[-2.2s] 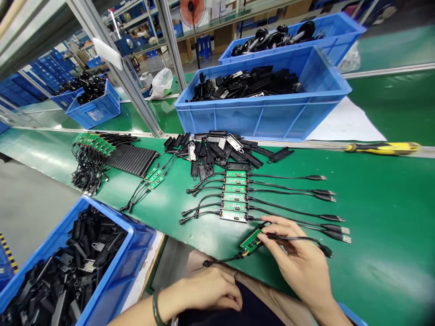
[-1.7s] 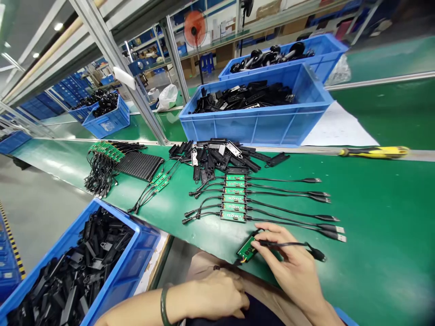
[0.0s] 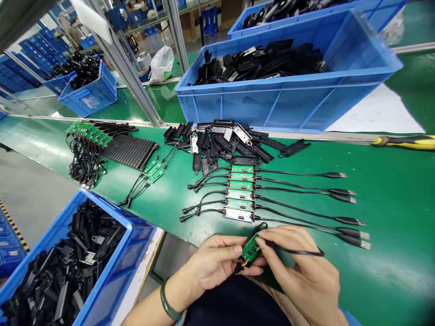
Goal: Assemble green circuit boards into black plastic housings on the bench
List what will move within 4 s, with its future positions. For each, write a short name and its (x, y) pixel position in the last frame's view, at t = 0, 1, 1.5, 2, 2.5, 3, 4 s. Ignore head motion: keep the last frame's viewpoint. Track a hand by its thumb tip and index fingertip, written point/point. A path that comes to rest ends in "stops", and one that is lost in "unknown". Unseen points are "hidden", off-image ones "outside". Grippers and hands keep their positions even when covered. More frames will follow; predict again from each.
green circuit board with cables: (251, 249) (249, 251) (249, 253) (239, 242) (242, 238) stops
left hand: (245, 249)/(256, 242) (244, 251)/(248, 253) (248, 252)/(251, 257) (234, 240)/(242, 237) (234, 234)/(241, 230) stops
right hand: (262, 240)/(259, 238) (254, 243)/(250, 232) (254, 245)/(252, 233) (272, 257)/(265, 254) (262, 244)/(256, 243) (260, 239)/(252, 240) (255, 246)/(243, 235)

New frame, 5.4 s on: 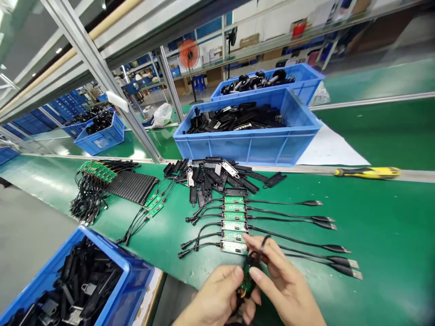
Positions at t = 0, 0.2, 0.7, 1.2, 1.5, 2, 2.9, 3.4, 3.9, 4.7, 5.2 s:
green circuit board with cables: (247, 278) (238, 270) (241, 288) (235, 287) hidden hidden (224, 250) (226, 261) (228, 273) (257, 278) (238, 278)
black plastic housing: (247, 267) (238, 257) (240, 271) (231, 282) (235, 260) (234, 262) (221, 251) (227, 288) (219, 270) (215, 254) (222, 258)
left hand: (237, 263)/(254, 288) (232, 258)/(249, 274) (232, 269)/(252, 284) (230, 260)/(253, 280) (235, 270)/(231, 254) (233, 268)/(237, 262) (232, 254)/(223, 235) (242, 305)/(241, 287) (228, 288)/(237, 273) (214, 253)/(227, 243) (221, 251)/(233, 248)
right hand: (249, 262)/(239, 244) (249, 268)/(238, 266) (252, 293)/(238, 283) (256, 267)/(242, 284) (272, 252)/(262, 291) (268, 252)/(268, 295) (243, 277)/(229, 245) (238, 323)/(229, 321) (252, 304)/(227, 270) (255, 267)/(250, 268) (255, 284)/(237, 272)

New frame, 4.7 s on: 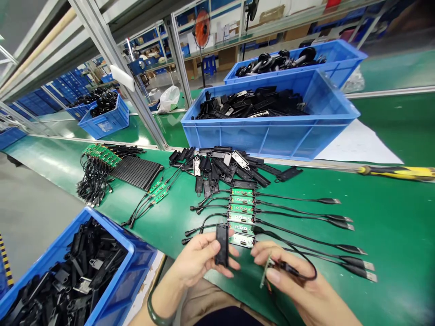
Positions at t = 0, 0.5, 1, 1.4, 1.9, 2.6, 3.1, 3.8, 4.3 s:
green circuit board with cables: (266, 273) (246, 271) (247, 268) (247, 265) (246, 267) (249, 263) (239, 258) (244, 266) (245, 265)
black plastic housing: (222, 244) (228, 249) (227, 247) (241, 255) (242, 263) (245, 258) (241, 264) (247, 272) (246, 271)
left hand: (221, 244)/(234, 235) (228, 243)/(239, 239) (224, 240)/(238, 239) (241, 260)/(259, 264) (242, 262)/(260, 263) (251, 265)/(250, 264) (237, 260)/(239, 252) (239, 262)/(244, 258) (239, 262)/(243, 258)
right hand: (266, 262)/(258, 262) (263, 278)/(246, 266) unknown

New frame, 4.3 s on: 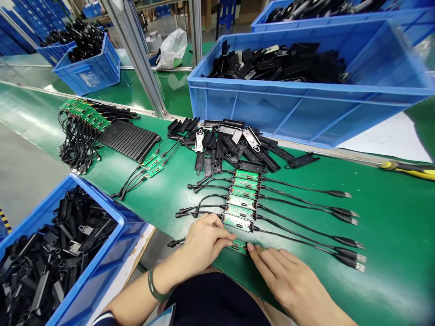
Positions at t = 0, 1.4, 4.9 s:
green circuit board with cables: (238, 245) (227, 243) (235, 234)
black plastic housing: (239, 251) (225, 247) hidden
green circuit board with cables: (156, 169) (156, 169) (245, 264)
left hand: (232, 241)/(236, 238) (215, 240)/(222, 239) (234, 277)/(234, 240)
right hand: (268, 264)/(247, 248) (254, 255)/(229, 242) (254, 265)/(249, 262)

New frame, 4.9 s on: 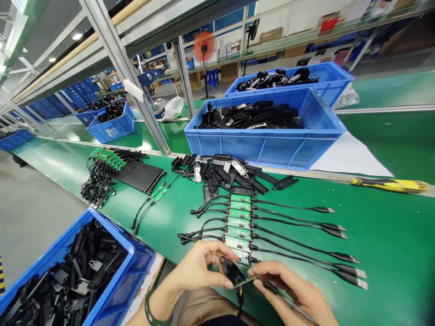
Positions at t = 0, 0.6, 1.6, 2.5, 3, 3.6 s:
green circuit board with cables: (245, 282) (244, 280) (232, 279) (235, 279) (230, 279) (231, 277)
black plastic housing: (232, 271) (242, 265) (231, 275) (237, 287) (234, 285) (231, 283)
left hand: (236, 295)/(235, 259) (238, 266)/(254, 276) (227, 278)/(235, 276) (229, 277)/(235, 273) (230, 281)/(236, 273) (219, 272)/(226, 273)
right hand: (253, 280)/(250, 281) (251, 271)/(249, 271) (247, 305)/(243, 298) (267, 305)/(243, 285) (250, 294)/(236, 279) (252, 289)/(234, 279)

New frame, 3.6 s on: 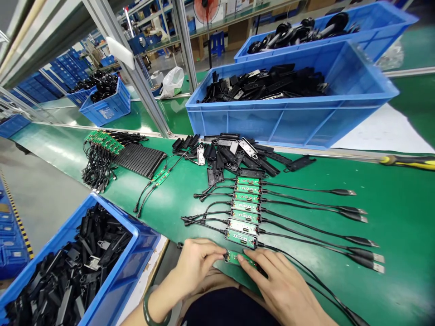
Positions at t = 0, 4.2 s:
green circuit board with cables: (236, 259) (248, 239)
black plastic housing: (235, 264) (248, 244)
left hand: (223, 254)/(230, 254) (241, 240)/(250, 241)

